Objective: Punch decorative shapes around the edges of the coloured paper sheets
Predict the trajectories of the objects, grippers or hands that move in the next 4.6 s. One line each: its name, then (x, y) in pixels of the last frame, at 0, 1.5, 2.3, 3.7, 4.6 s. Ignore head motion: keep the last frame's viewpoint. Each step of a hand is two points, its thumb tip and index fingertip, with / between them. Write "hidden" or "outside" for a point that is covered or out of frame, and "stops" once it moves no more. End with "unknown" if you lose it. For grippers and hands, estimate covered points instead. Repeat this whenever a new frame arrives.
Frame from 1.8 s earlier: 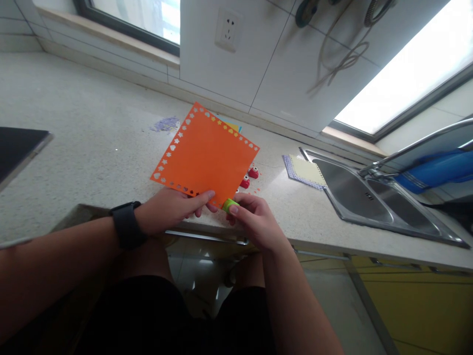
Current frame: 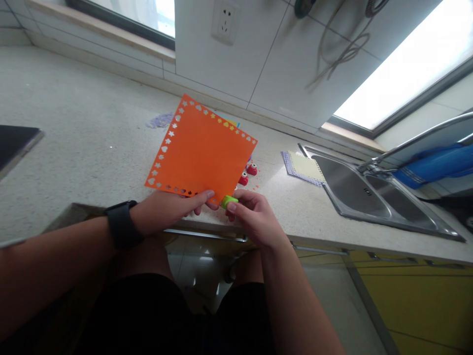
orange paper sheet: (202, 152) (200, 152) (207, 156) (227, 194) (237, 188)
green craft punch: (229, 202) (247, 195) (260, 192) hidden hidden
left hand: (215, 192)/(212, 208) (214, 190)/(213, 210) (205, 186)/(187, 212) (212, 213)/(214, 216) (213, 203)/(193, 214)
right hand: (227, 205)/(224, 202) (249, 190)/(245, 192) (256, 190)/(254, 190) (255, 196)/(250, 198) (266, 194)/(260, 194)

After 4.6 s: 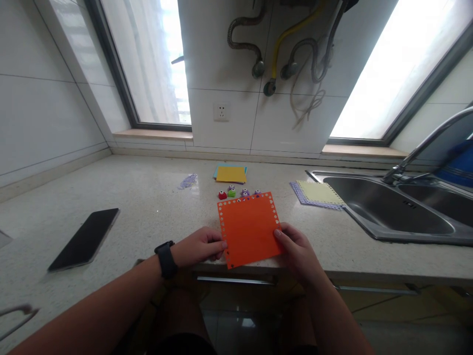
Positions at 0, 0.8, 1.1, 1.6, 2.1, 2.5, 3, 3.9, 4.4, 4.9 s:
orange paper sheet: (250, 229) (248, 234) (247, 236) (244, 236) (241, 231) (224, 207) (215, 201) (214, 197) (214, 216) (212, 209)
green craft punch: hidden hidden hidden hidden hidden (277, 230) (277, 230) (271, 219) (272, 216) (270, 213)
left hand: (232, 246)/(219, 258) (233, 250)/(226, 262) (234, 251)/(228, 264) (236, 259)/(239, 264) (235, 255)/(238, 256) (226, 231)/(219, 246) (223, 225)/(217, 241) (211, 211)/(224, 225) (210, 216)/(225, 229) (218, 222)/(219, 233)
right hand: (275, 230)/(271, 231) (275, 231)/(271, 232) (274, 232)/(269, 233) (271, 232)/(267, 233) (275, 228)/(269, 225) (288, 219)/(285, 217) (272, 205)/(269, 204) (269, 219)/(272, 219) (269, 217)/(271, 213) (271, 219)/(267, 211)

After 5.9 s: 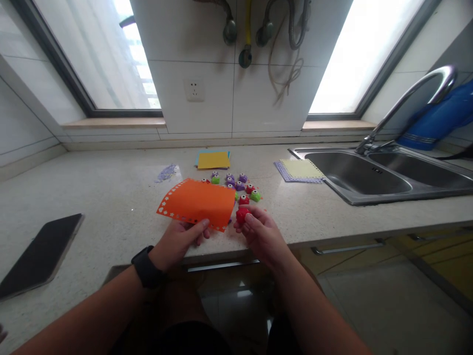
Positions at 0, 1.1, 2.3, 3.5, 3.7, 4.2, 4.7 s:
red craft punch: (242, 214) (229, 221) (226, 226) stops
right hand: (245, 214)/(242, 209) (230, 220)/(226, 220) (223, 223)/(224, 231) stops

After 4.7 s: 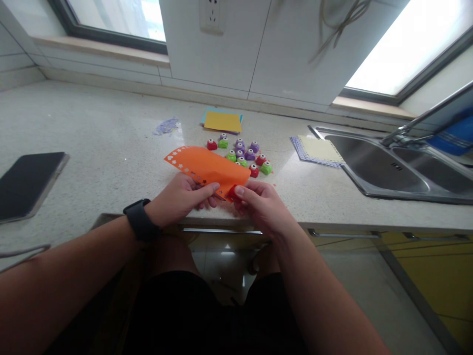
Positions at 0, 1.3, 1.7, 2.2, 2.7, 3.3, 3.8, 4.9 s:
orange paper sheet: (211, 169) (227, 174) (230, 183) (237, 167) (230, 166) (200, 138) (187, 132) (176, 126)
red craft punch: (234, 193) (269, 182) hidden hidden hidden (267, 183) (252, 170) hidden
left hand: (222, 187)/(216, 203) (210, 189)/(219, 186) (213, 196)/(220, 197) (208, 172)/(221, 182) (218, 187)/(219, 192) (203, 164)/(204, 166) (195, 157)/(195, 160) (189, 151)/(191, 150)
right hand: (235, 187)/(234, 197) (272, 172)/(266, 179) (255, 180)/(256, 187) (261, 171)/(259, 174) (255, 167)/(254, 171) (274, 162)/(274, 162) (254, 175)/(252, 173) (235, 140)/(235, 136)

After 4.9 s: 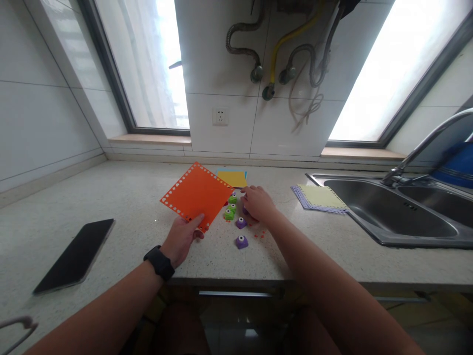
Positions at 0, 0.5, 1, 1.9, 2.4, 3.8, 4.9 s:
orange paper sheet: (197, 196) (197, 196) (202, 198) (204, 203) (204, 203) (215, 199) (226, 211)
purple craft punch: hidden hidden (252, 190) (256, 210) (254, 211) (236, 225) (235, 247)
left hand: (206, 215)/(207, 212) (207, 215)/(207, 213) (210, 218)/(209, 220) (212, 226)/(205, 239) (213, 227)/(204, 243) (224, 226)/(225, 232) (232, 240)/(229, 249)
right hand: (241, 198)/(241, 194) (239, 198)/(237, 196) (250, 189)/(255, 189) (252, 218)/(258, 207) (250, 220)/(256, 209) (236, 225)/(233, 225) (234, 246)/(232, 251)

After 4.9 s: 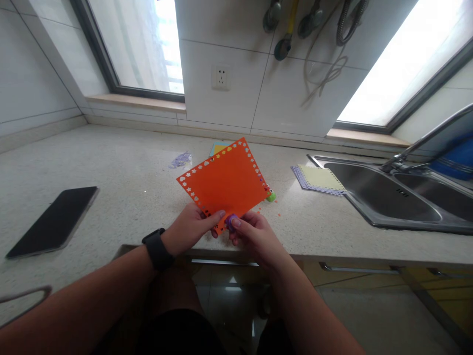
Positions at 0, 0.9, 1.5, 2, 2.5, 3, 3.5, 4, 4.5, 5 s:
orange paper sheet: (224, 183) (224, 182) (224, 181) (224, 182) (224, 184) (222, 180) (220, 183) (231, 198) (226, 199) (226, 200)
purple craft punch: (231, 221) (231, 221) (230, 222) (231, 222) (232, 224) (233, 223) (268, 206) (270, 212) stops
left hand: (229, 214)/(225, 222) (228, 214)/(226, 221) (228, 213)/(227, 220) (229, 215)/(228, 222) (231, 217)/(229, 223) (229, 216)/(227, 224) (224, 207)/(226, 206) (223, 209)/(230, 208) (218, 204)/(225, 208) (219, 206)/(224, 203)
right hand: (231, 220)/(228, 225) (230, 220)/(226, 224) (229, 219)/(226, 223) (229, 219)/(227, 224) (229, 222)/(229, 226) (231, 222)/(230, 225) (267, 206)/(264, 206) (266, 212)/(263, 209) (269, 210)/(267, 207) (268, 213)/(268, 206)

